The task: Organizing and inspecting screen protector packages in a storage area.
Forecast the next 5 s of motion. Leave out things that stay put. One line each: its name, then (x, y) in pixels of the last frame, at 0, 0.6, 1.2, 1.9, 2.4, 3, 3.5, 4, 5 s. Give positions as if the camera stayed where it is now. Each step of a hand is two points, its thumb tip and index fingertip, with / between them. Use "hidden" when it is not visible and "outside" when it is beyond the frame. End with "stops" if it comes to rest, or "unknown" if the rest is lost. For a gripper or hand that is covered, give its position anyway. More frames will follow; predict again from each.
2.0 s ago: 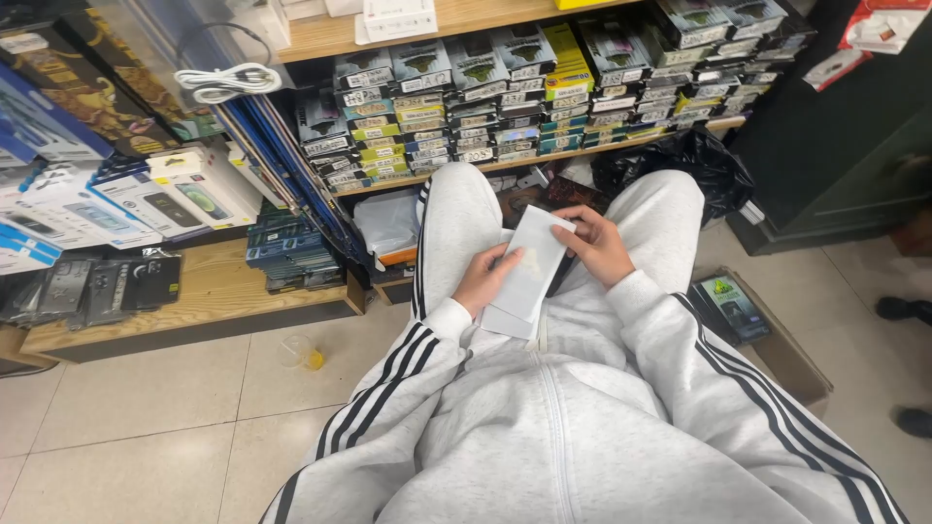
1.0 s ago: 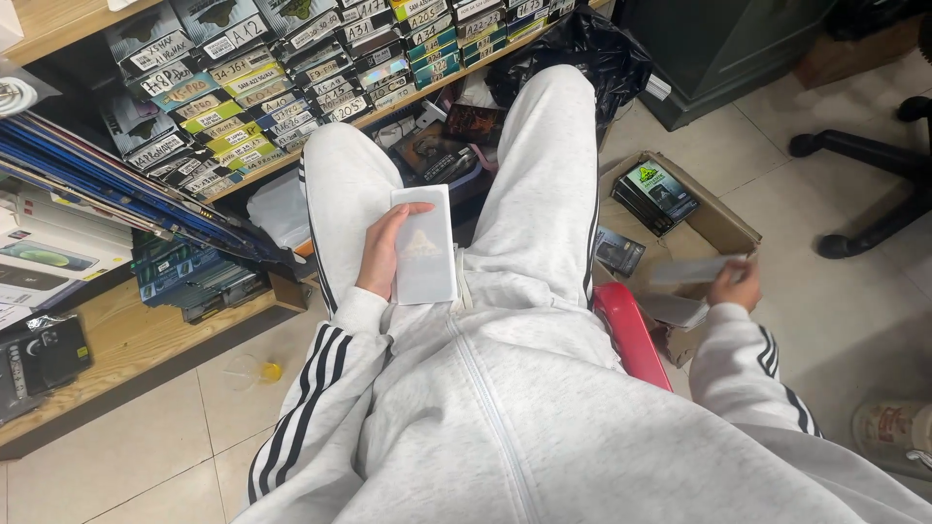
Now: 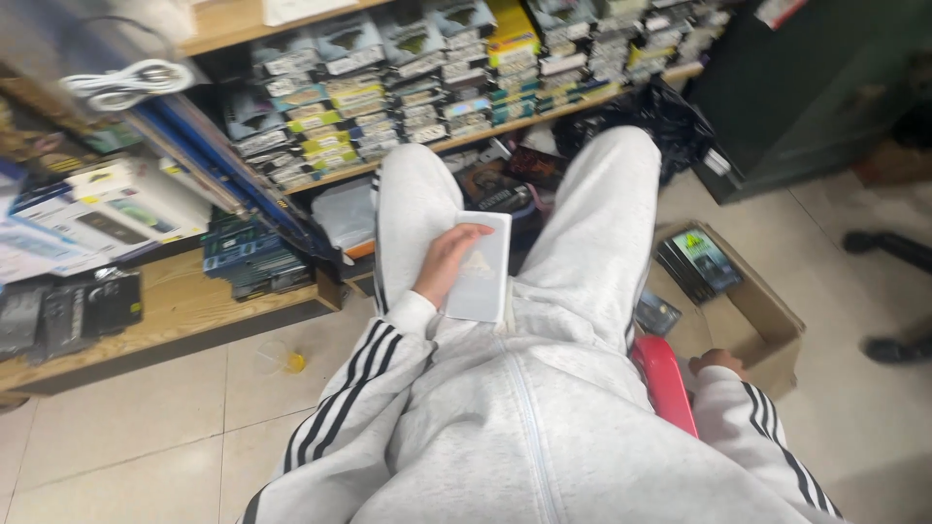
white protector sleeve: (479, 266) (481, 262) (484, 255) (491, 252) (492, 258) (486, 251) (489, 250) (485, 244) (475, 250)
black screen protector with gold logo: hidden hidden hidden hidden hidden (501, 194) (516, 183) (562, 161) (504, 195)
left hand: (475, 232)/(492, 226) (482, 237)/(489, 222) (477, 228)/(476, 208) (496, 238)/(489, 224) (497, 242)/(496, 234) (490, 236)/(491, 237) (491, 233)/(492, 240) (482, 227)/(487, 237) (482, 225)/(484, 241)
right hand: (698, 360)/(706, 363) (504, 185)/(505, 183) (506, 201)/(505, 196) (510, 193)/(506, 192) (501, 198)/(497, 207) (510, 190)/(509, 203) (518, 184)/(520, 201) (575, 151)/(571, 173) (522, 181)/(550, 133)

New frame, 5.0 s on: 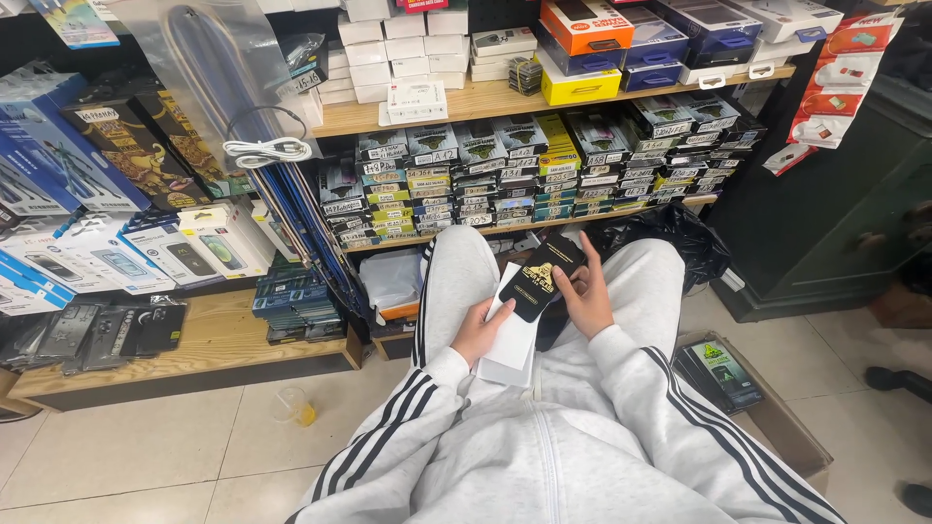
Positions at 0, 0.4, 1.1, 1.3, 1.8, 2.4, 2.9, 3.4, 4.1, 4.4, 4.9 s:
right hand: (558, 267)/(585, 231) (529, 291)/(517, 272) (551, 270)/(541, 254) (562, 266)/(568, 240) (526, 293)/(516, 271) (538, 282)/(524, 270) (556, 268)/(561, 240) (519, 309)/(505, 294) (563, 264)/(565, 239) (553, 269)/(558, 240) (519, 310)/(506, 294)

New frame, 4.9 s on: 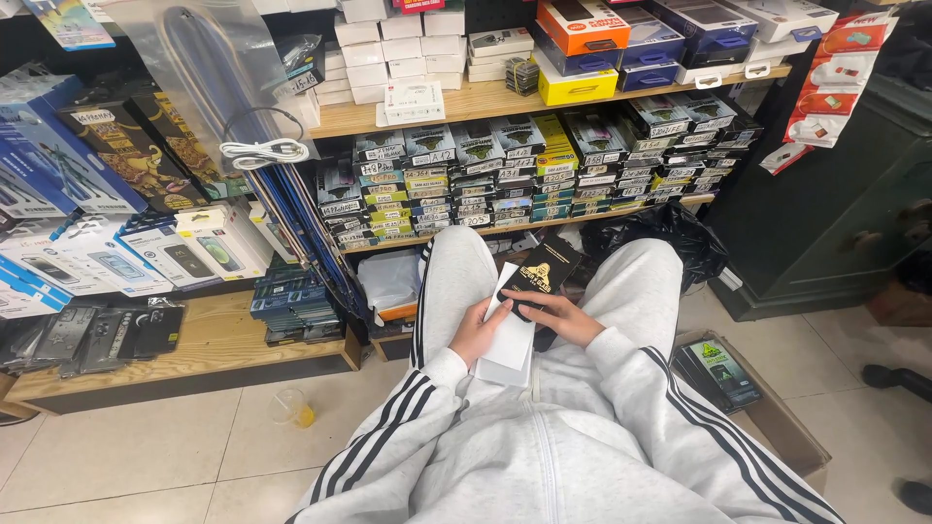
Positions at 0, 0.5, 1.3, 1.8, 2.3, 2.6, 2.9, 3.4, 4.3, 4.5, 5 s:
right hand: (517, 309)/(503, 293) (548, 271)/(539, 251) (522, 299)/(514, 270) (526, 295)/(512, 282) (559, 263)/(561, 238) (557, 264)/(568, 235) (540, 278)/(542, 246) (518, 310)/(504, 293) (550, 270)/(559, 237) (528, 289)/(527, 257) (523, 304)/(509, 291)

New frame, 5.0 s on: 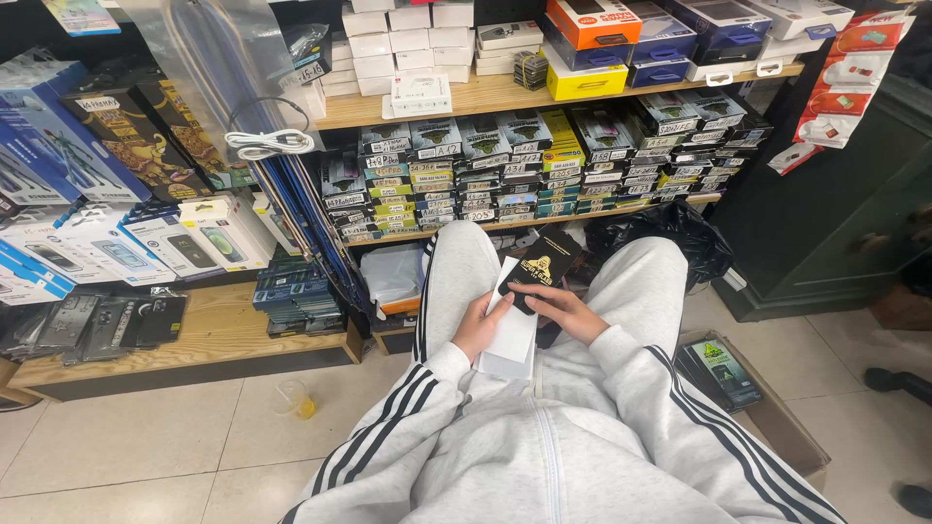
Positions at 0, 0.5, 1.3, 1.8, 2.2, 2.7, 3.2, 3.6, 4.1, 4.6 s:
right hand: (527, 299)/(513, 286) (561, 263)/(566, 236) (525, 299)/(512, 279) (526, 303)/(512, 300) (529, 298)/(519, 303) (568, 259)/(571, 238) (543, 276)/(547, 243) (522, 305)/(510, 279) (531, 290)/(520, 273) (562, 262)/(573, 232)

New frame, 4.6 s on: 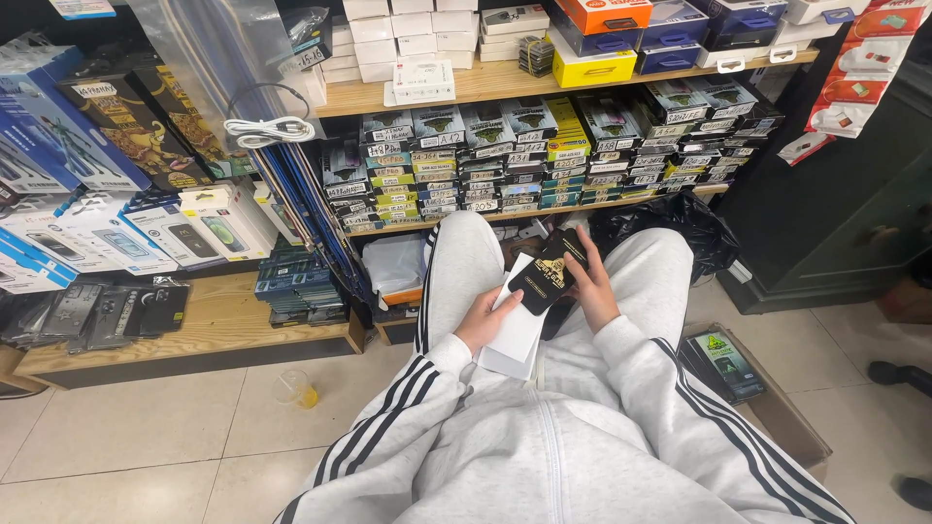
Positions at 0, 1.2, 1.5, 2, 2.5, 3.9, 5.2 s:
black screen protector with gold logo: (550, 271) (545, 265) (547, 268) (537, 262) (540, 263) (577, 246) (538, 273)
right hand: (566, 254)/(577, 224) (548, 266)/(537, 251) (569, 254)/(578, 229) (532, 281)/(527, 255) (538, 278)/(535, 254) (573, 253)/(577, 252) (550, 271)/(563, 238)

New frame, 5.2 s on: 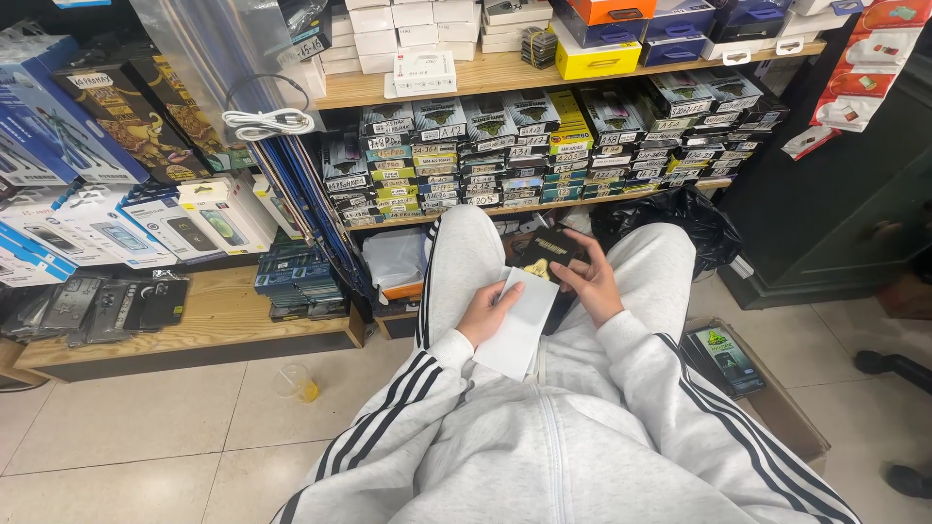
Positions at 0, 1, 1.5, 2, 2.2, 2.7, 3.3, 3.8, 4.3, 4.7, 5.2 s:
white protector sleeve: (517, 320) (529, 312) (717, 288) (745, 450) (727, 474) (719, 474) hidden hidden hidden hidden hidden
stack of white sleeved screen protectors: (508, 335) (517, 327) (514, 319) (513, 318) (517, 318) (520, 316) (519, 318) (520, 318) (530, 307) stops
left hand: (528, 286)/(534, 289) (523, 281)/(532, 285) (510, 282)/(530, 293) (511, 283)/(530, 295) (517, 280)/(535, 289) (519, 282)/(538, 289) (522, 294)/(532, 283) (528, 291)/(533, 279) (539, 294)/(535, 281) (542, 301)/(539, 291) (542, 302)/(544, 298)
right hand: (552, 266)/(566, 232) (547, 278)/(546, 258) (763, 295)/(773, 284) (787, 463)/(797, 471) (764, 486)/(769, 480) (732, 488)/(731, 484) (628, 252)/(623, 244) (545, 280)/(544, 270) (568, 263)/(563, 258) (570, 260)/(560, 267) (553, 272)/(552, 275)

